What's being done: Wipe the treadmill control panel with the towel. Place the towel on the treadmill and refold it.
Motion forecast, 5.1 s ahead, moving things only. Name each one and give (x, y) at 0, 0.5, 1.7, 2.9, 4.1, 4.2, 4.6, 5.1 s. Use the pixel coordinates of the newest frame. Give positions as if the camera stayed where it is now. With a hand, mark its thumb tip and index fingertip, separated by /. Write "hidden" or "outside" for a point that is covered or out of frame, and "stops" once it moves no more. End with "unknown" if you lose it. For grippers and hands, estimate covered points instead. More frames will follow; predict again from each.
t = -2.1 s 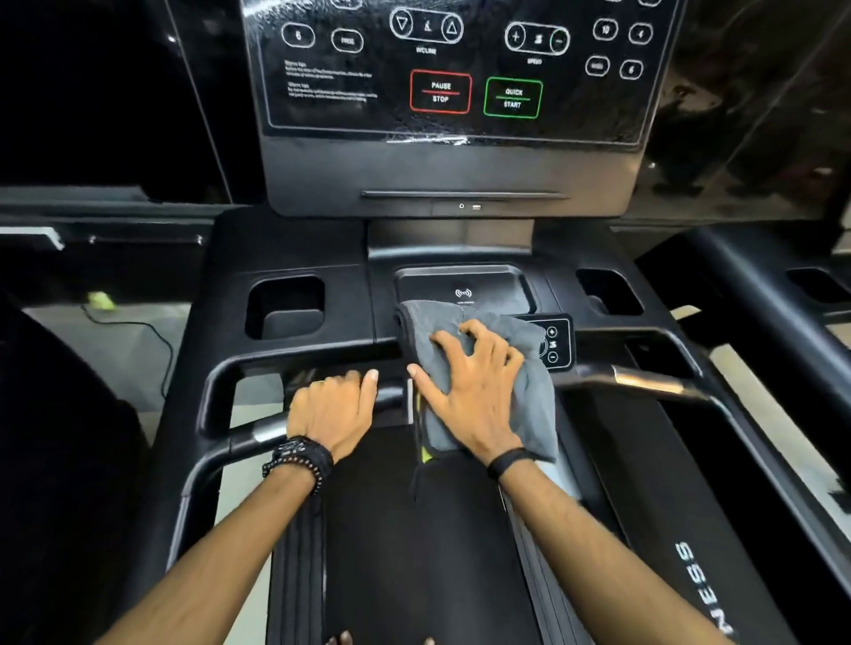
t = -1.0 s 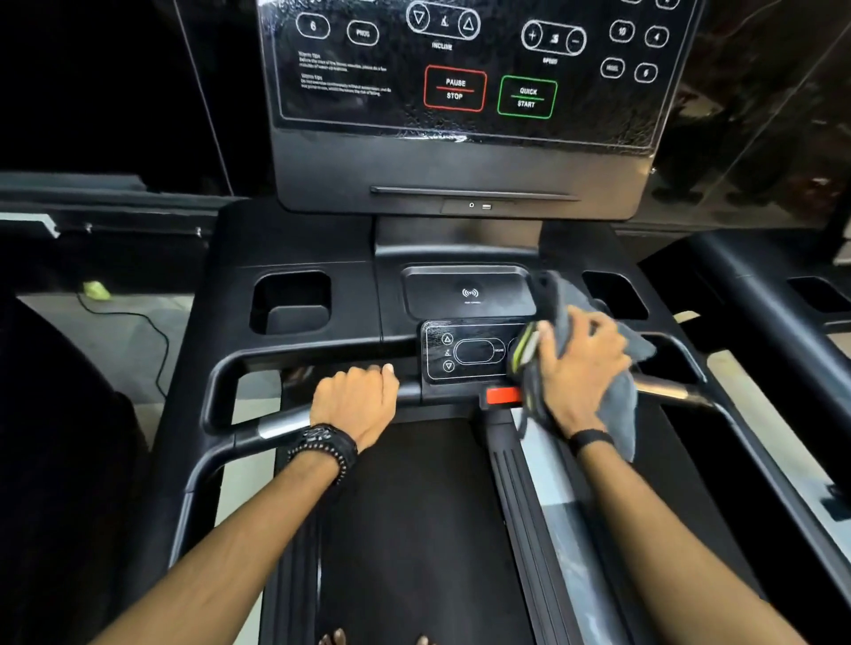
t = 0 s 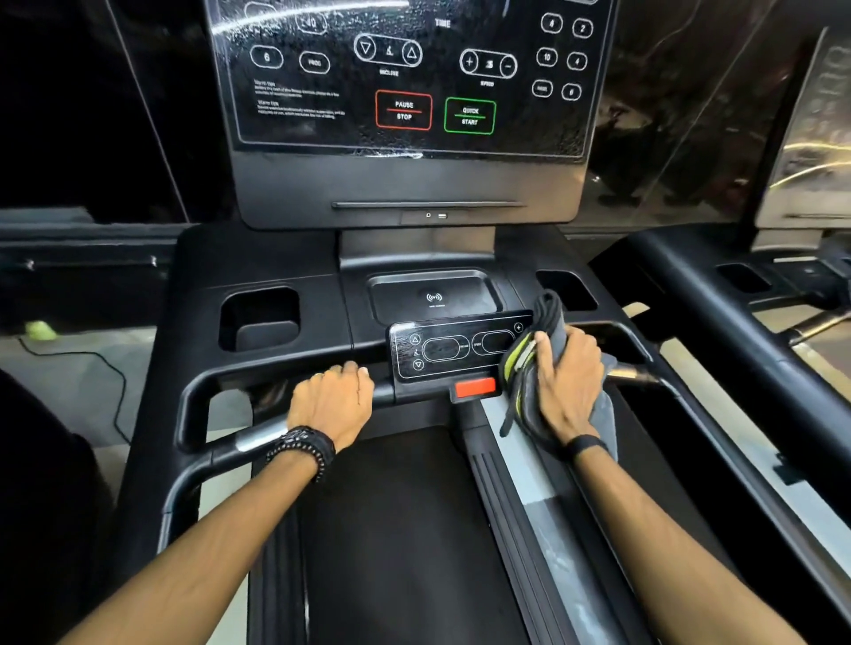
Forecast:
grey towel: (558, 372) (654, 511) outside outside outside outside outside outside
left hand: (361, 369)/(352, 386) (593, 442)/(576, 425) outside outside outside outside outside outside
right hand: (543, 335)/(557, 346) (629, 457)/(644, 459) outside outside outside outside outside outside

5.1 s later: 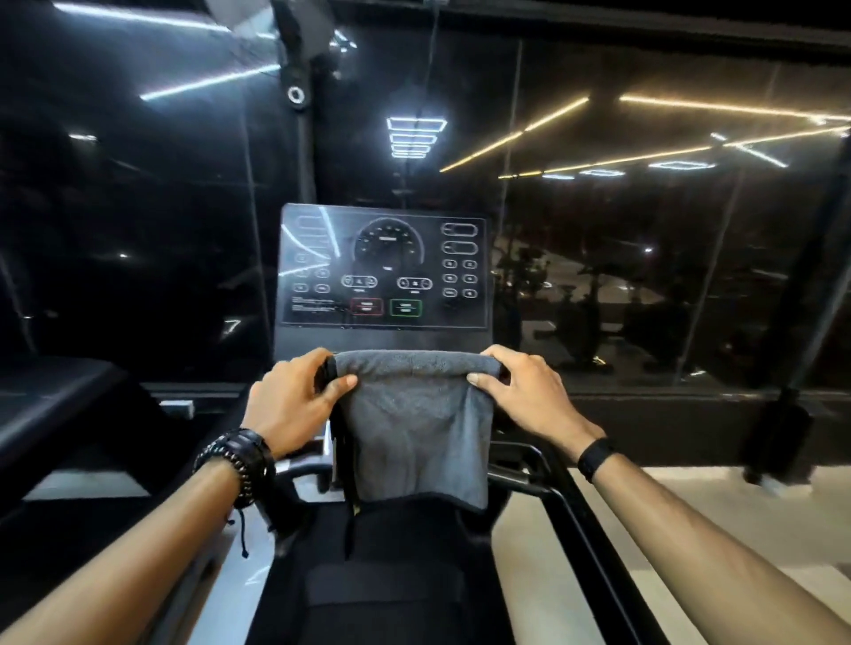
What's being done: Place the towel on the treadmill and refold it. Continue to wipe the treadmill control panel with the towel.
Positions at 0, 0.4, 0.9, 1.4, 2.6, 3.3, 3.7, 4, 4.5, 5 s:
grey towel: (416, 426) (323, 355) (319, 290) (315, 245) (316, 216) (332, 222) (325, 231) (347, 222) (343, 246) (378, 232)
left hand: (351, 371)/(329, 379) (269, 316)/(252, 318) (279, 268)/(264, 271) (281, 225)/(270, 225) (238, 208)/(244, 205) (265, 227)/(261, 223) (258, 229)/(252, 229) (258, 224)/(251, 222) (274, 208)/(270, 210) (297, 206)/(294, 205)
right hand: (462, 369)/(468, 365) (365, 319)/(367, 310) (352, 263)/(347, 253) (335, 220)/(342, 202) (278, 222)/(289, 208) (299, 219)/(310, 206) (293, 224)/(304, 210) (310, 218)/(322, 207) (313, 249)/(319, 236) (347, 221)/(360, 212)

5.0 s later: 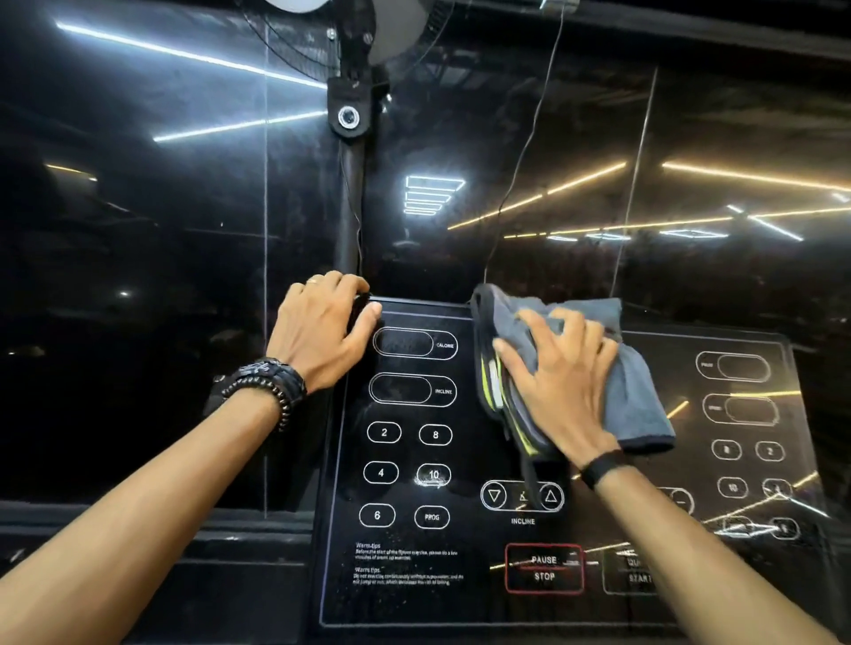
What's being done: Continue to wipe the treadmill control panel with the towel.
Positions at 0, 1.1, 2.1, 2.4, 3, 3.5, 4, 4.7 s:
grey towel: (569, 372) (650, 416) (692, 392) (625, 400) (649, 397) (668, 439) (666, 437) (749, 397)
left hand: (378, 303)/(365, 297) (438, 316)/(409, 317) (439, 319)/(409, 319) (440, 318)/(408, 317) (439, 317)/(409, 316) (438, 318)/(410, 314) (521, 304)/(498, 301) (570, 316)/(534, 331)
right hand: (491, 340)/(514, 319) (579, 386)/(600, 362) (624, 348)/(650, 335) (571, 375)/(592, 354) (578, 358)/(600, 337) (594, 405)/(613, 380) (611, 407)/(627, 384) (674, 363)/(695, 343)

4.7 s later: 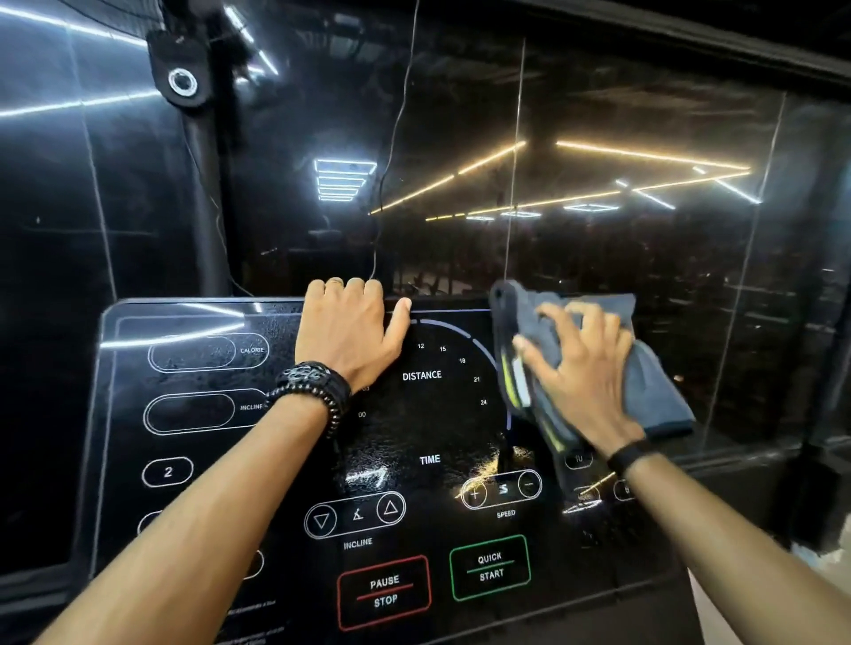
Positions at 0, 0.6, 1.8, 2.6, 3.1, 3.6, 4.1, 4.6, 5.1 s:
grey towel: (588, 366) (584, 323) (600, 486) (654, 481) (644, 499) (622, 487) (603, 511) (604, 545) (588, 584)
right hand: (518, 339)/(541, 314) (523, 281)/(551, 271) (541, 444)/(569, 425) (615, 415)/(647, 413) (590, 429)/(625, 428) (573, 420)/(612, 418) (531, 447)/(567, 438) (528, 497)/(563, 481) (509, 517)/(542, 497)

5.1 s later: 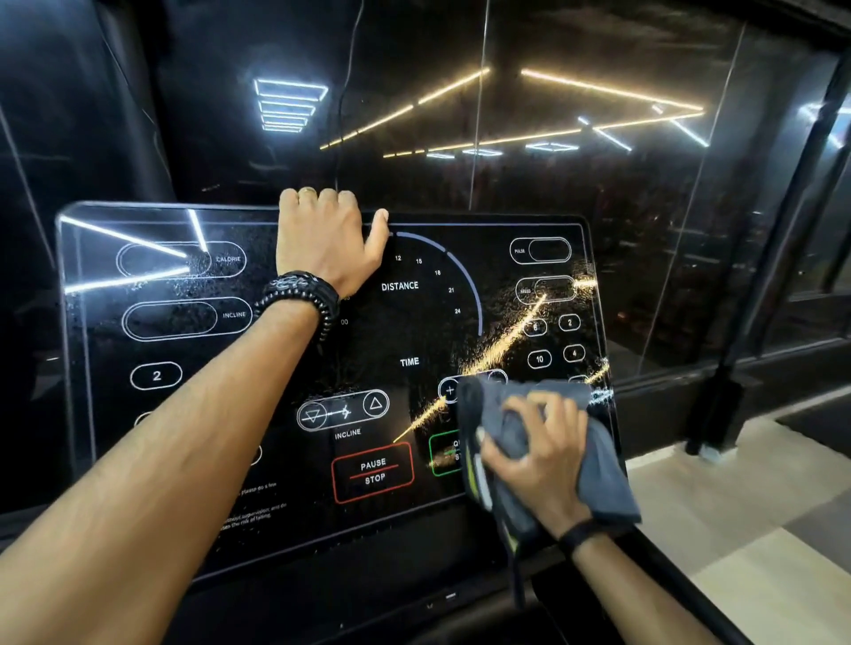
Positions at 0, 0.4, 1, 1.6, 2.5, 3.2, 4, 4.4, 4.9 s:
grey towel: (545, 455) (491, 462) (491, 471) (497, 486) (488, 449) (391, 460) (445, 506) (366, 500) (363, 472)
left hand: (384, 211)/(341, 232) (383, 212)/(341, 233) (383, 212)/(343, 233) (382, 210)/(347, 231) (297, 199)/(250, 208) (262, 222)/(214, 232) (261, 220)/(216, 229) (259, 221)/(214, 225) (257, 220)/(212, 220)
right hand: (480, 410)/(508, 392) (437, 443)/(463, 419) (434, 451)/(458, 423) (433, 468)/(457, 438) (424, 425)/(445, 400) (317, 456)/(341, 419) (369, 476)/(395, 444) (285, 490)/(312, 456) (273, 451)/(303, 417)

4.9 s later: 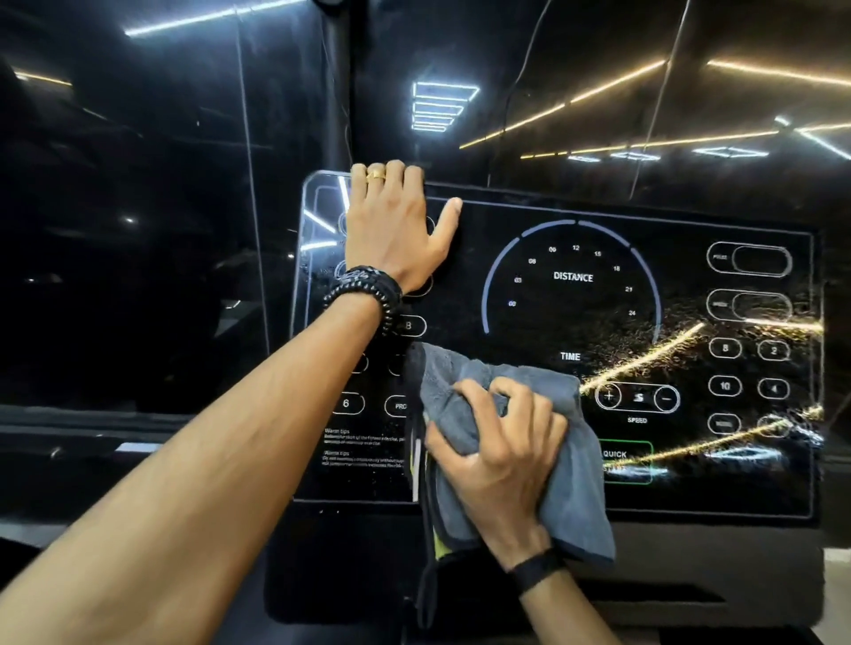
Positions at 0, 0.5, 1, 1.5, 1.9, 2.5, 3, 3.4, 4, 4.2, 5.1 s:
grey towel: (509, 452) (529, 484) (536, 489) (439, 455) (488, 418) (433, 417) (465, 418) (388, 489) (450, 538) (543, 529) (744, 542)
left hand: (451, 197)/(409, 195) (406, 201)/(376, 182) (412, 211)/(384, 184) (410, 212)/(382, 181) (403, 216)/(382, 175) (403, 194)/(389, 176) (402, 177)/(392, 174) (390, 180)/(386, 172) (448, 206)/(399, 184) (490, 206)/(445, 188) (641, 233)/(558, 210)
right hand: (430, 410)/(459, 386) (458, 442)/(483, 417) (458, 447)/(486, 425) (359, 445)/(386, 406) (402, 376)/(431, 350) (340, 396)/(362, 359) (383, 391)/(406, 354) (304, 507)/(315, 450) (383, 539)/(386, 489) (478, 517)/(494, 476) (729, 496)/(765, 488)

